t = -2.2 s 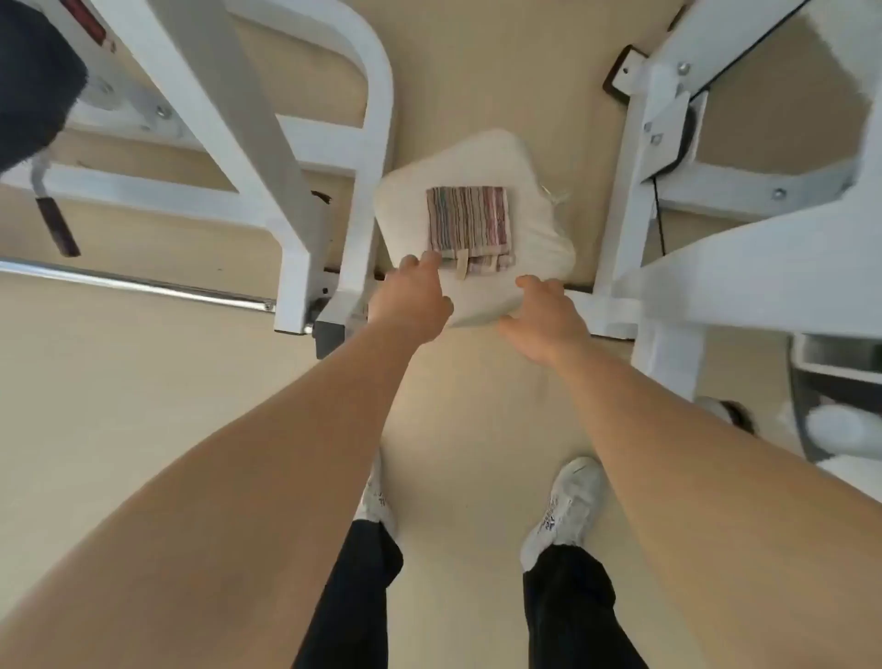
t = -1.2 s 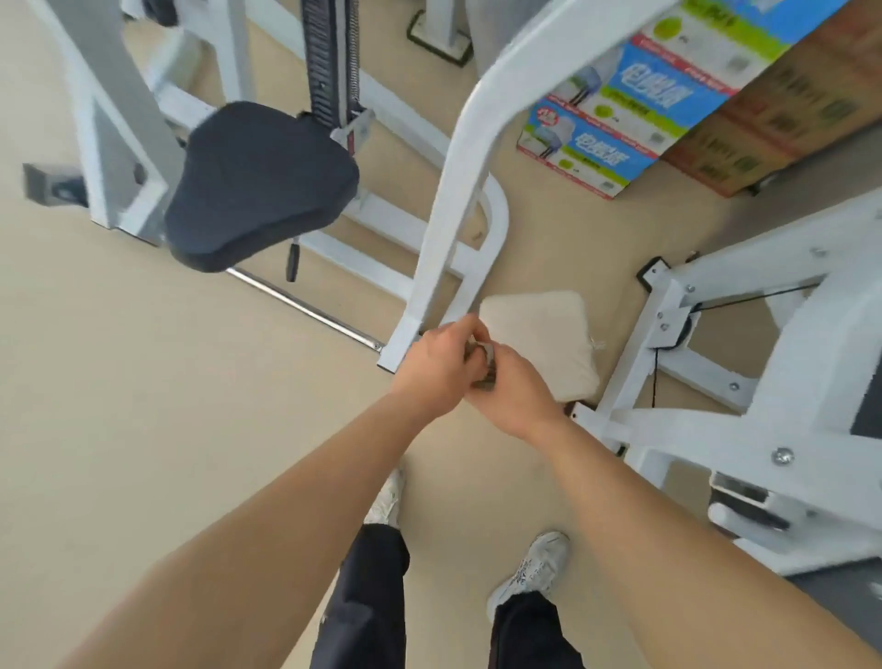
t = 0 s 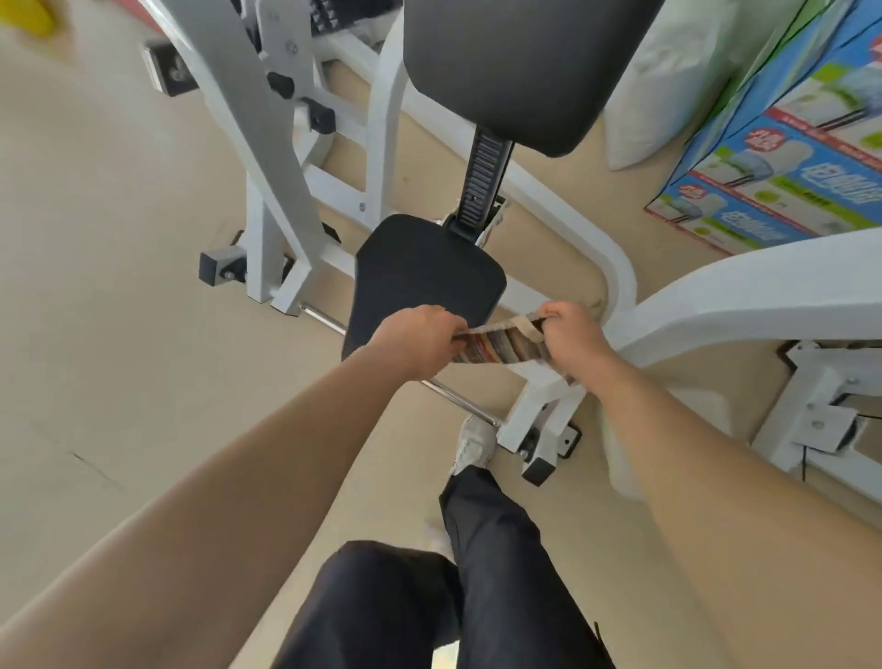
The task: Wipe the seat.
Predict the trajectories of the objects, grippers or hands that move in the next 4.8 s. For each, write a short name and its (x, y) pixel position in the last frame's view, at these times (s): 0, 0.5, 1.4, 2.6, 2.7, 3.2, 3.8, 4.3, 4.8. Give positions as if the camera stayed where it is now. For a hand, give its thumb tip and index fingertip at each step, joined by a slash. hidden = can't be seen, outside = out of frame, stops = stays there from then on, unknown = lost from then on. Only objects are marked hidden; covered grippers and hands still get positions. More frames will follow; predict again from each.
striped multicolored towel: (500, 343) (507, 344) (442, 290) (399, 248) (403, 240) (355, 315) (401, 231) (403, 225) (409, 224)
left hand: (461, 340)/(464, 341) (473, 311)/(488, 300) (366, 271)/(373, 276) (326, 274)/(328, 274) (323, 271)/(329, 272) (309, 269)/(314, 272) (325, 269)/(331, 272) (364, 247)/(367, 232) (371, 232)/(381, 225)
right hand: (550, 333)/(538, 343) (540, 318)/(531, 320) (409, 290)/(454, 268) (373, 252)/(391, 220) (378, 233)/(397, 207) (340, 356)/(359, 356) (375, 221)/(385, 224) (370, 223)/(383, 223) (392, 215)/(400, 213)

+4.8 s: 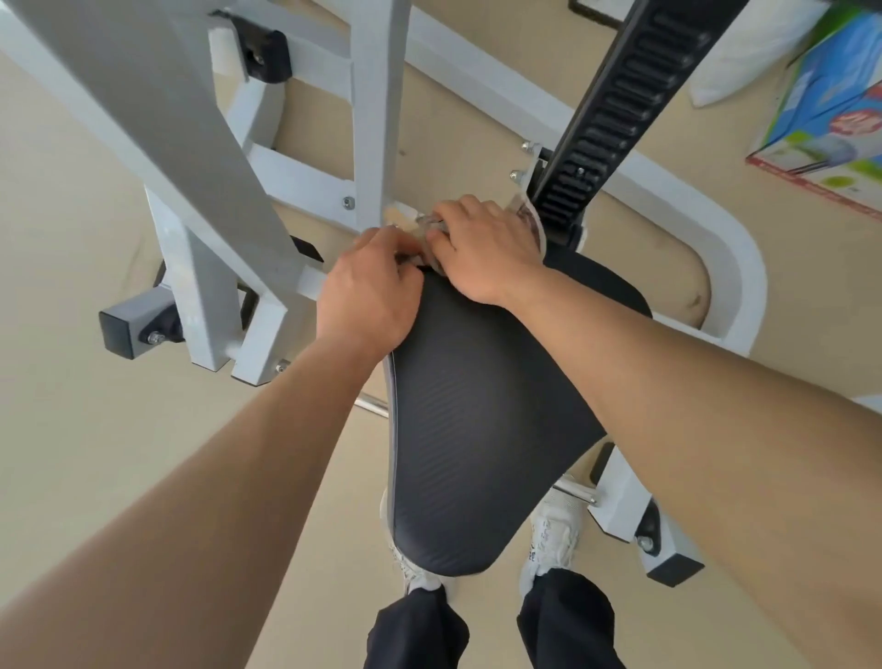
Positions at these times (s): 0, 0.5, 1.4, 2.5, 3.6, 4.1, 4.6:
striped multicolored towel: (469, 234) (436, 246) (369, 442) (432, 436) (486, 469) (539, 379) (517, 401)
left hand: (403, 261)/(417, 243) (372, 263)/(398, 250) (321, 498)/(338, 465) (404, 476)/(376, 437) (474, 517)/(458, 447) (601, 409)/(631, 359) (589, 427)/(621, 379)
right hand: (433, 221)/(438, 213) (418, 226)/(424, 225) (375, 446)/(427, 434) (388, 458)/(387, 439) (492, 493)/(513, 425) (619, 408)/(648, 399) (620, 416)/(642, 403)

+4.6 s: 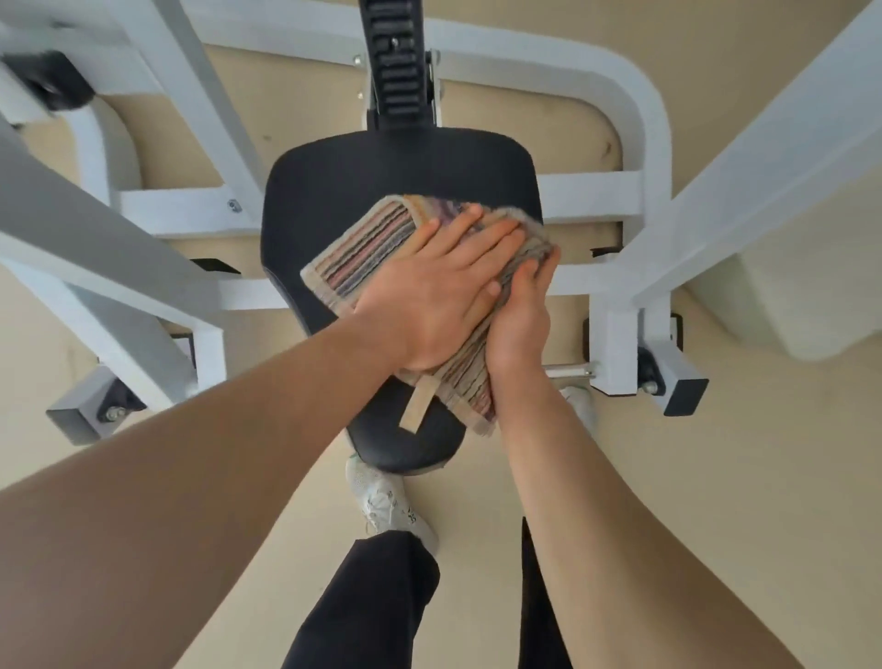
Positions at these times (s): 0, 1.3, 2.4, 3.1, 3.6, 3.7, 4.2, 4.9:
striped multicolored towel: (434, 292) (448, 232) (386, 403) (416, 395) (463, 226) (461, 200) (368, 194) (526, 483)
left hand: (497, 276)/(512, 221) (506, 211)/(507, 155) (388, 442)/(425, 393) (427, 442)/(442, 373) (515, 238)/(505, 163) (511, 204)/(500, 134) (368, 155)/(339, 131) (429, 569)/(415, 475)
right hand: (533, 259)/(557, 243) (525, 205)/(536, 174) (441, 444)/(441, 415) (480, 389)/(457, 367) (523, 189)/(505, 178) (515, 152)/(496, 146) (370, 130)/(377, 137) (605, 463)/(584, 451)

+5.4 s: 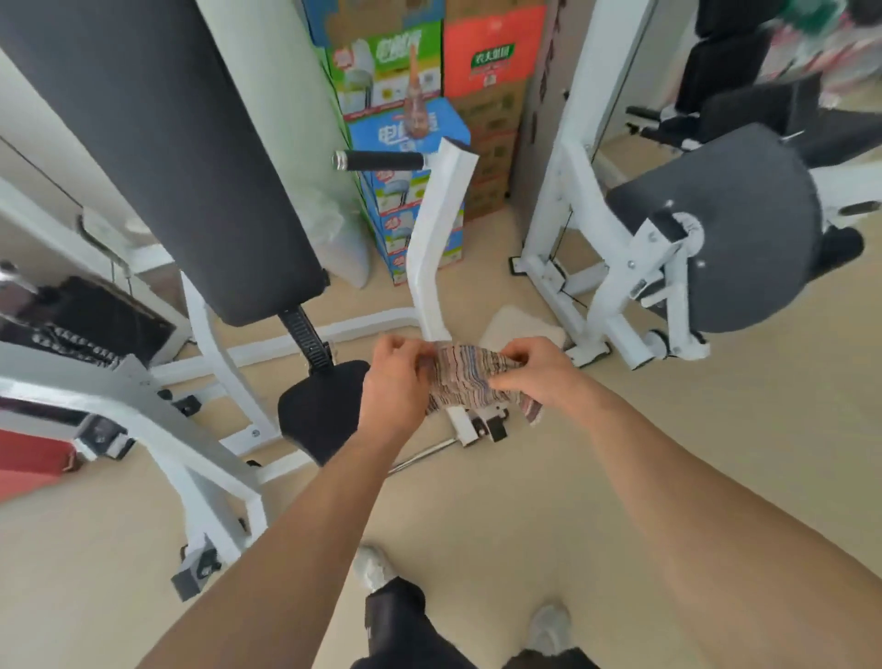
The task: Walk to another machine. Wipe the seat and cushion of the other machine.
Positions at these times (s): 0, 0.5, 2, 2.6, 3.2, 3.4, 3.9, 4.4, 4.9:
striped multicolored towel: (471, 378) (738, 346) outside outside outside outside outside (841, 6) (782, 111)
left hand: (424, 364)/(433, 351) (677, 311)/(672, 276) outside outside outside outside (880, 23)/(877, 32) (853, 13)/(851, 19) (800, 104)/(796, 116)
right hand: (495, 390)/(498, 379) (802, 316)/(806, 275) outside outside outside outside outside (819, 1)/outside (782, 104)/(764, 112)

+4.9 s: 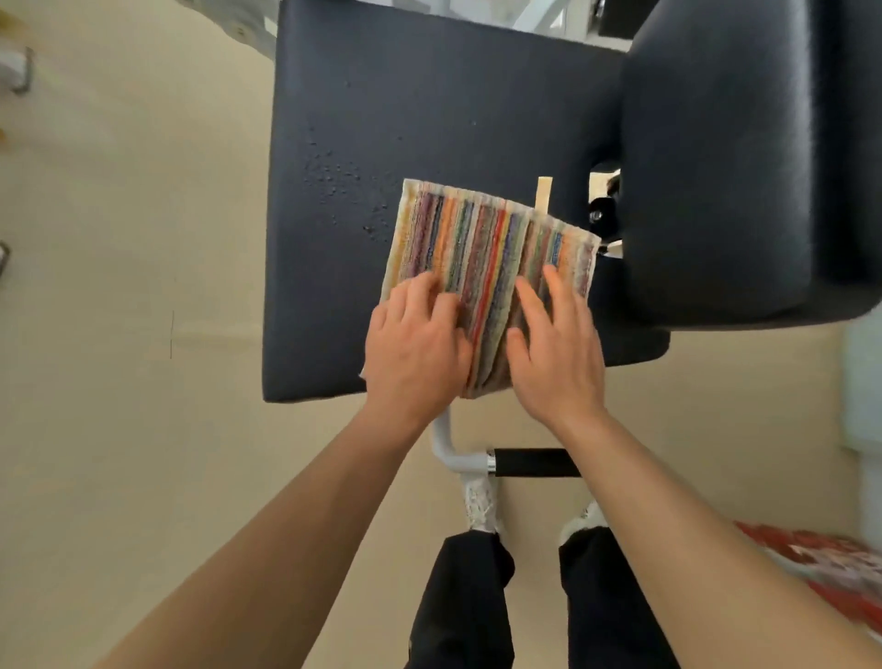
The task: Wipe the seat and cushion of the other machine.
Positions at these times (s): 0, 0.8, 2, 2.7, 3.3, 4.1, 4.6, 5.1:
striped multicolored towel: (482, 283) (503, 262) (587, 314) (578, 316) (574, 325) (489, 337) (437, 350) (443, 341)
left hand: (464, 322)/(450, 307) (510, 271)/(502, 217) (617, 354)/(649, 315) (544, 373)/(568, 329) (540, 369)/(571, 327) (469, 381)/(494, 325) (439, 421)/(431, 384) (404, 366)/(431, 350)
right hand: (513, 327)/(525, 282) (525, 281)/(560, 232) (628, 350)/(661, 332) (622, 349)/(641, 351) (610, 350)/(589, 340) (531, 348)/(512, 348) (471, 334)/(491, 307) (468, 387)/(450, 326)

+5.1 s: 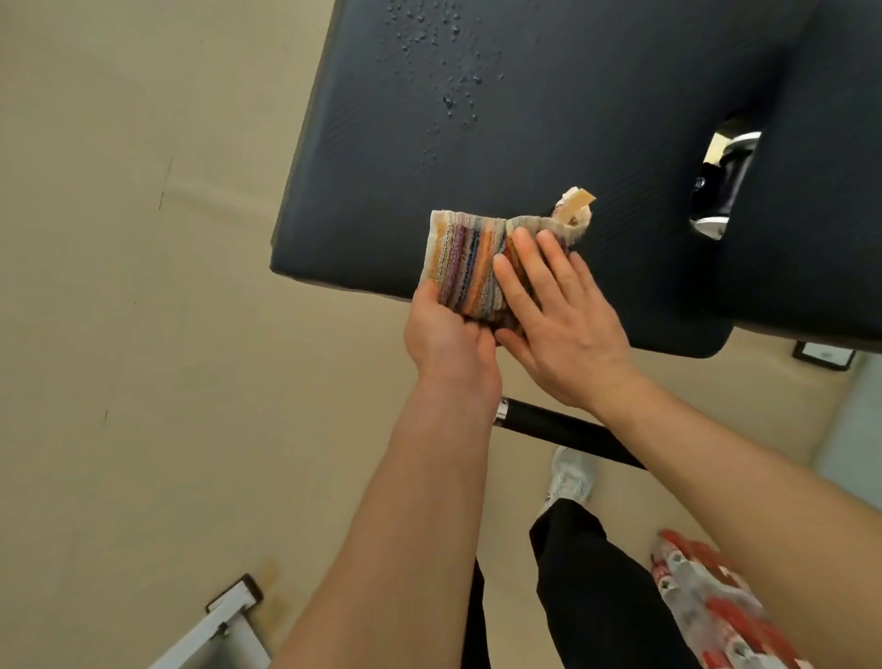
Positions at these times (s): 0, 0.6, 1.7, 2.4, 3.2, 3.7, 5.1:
striped multicolored towel: (493, 265) (372, 237) (406, 235) (422, 207) outside (433, 99) (415, 241)
left hand: (445, 277)/(475, 271) (332, 274)/(383, 261) (398, 276)/(357, 212) (422, 224)/(391, 154) outside (430, 84)/(390, 14) (420, 246)/(417, 216)
right hand: (500, 325)/(505, 251) (414, 276)/(376, 229) (427, 284)/(446, 221) (453, 229)/(478, 167) outside (449, 82)/(462, 14) (446, 259)/(435, 241)

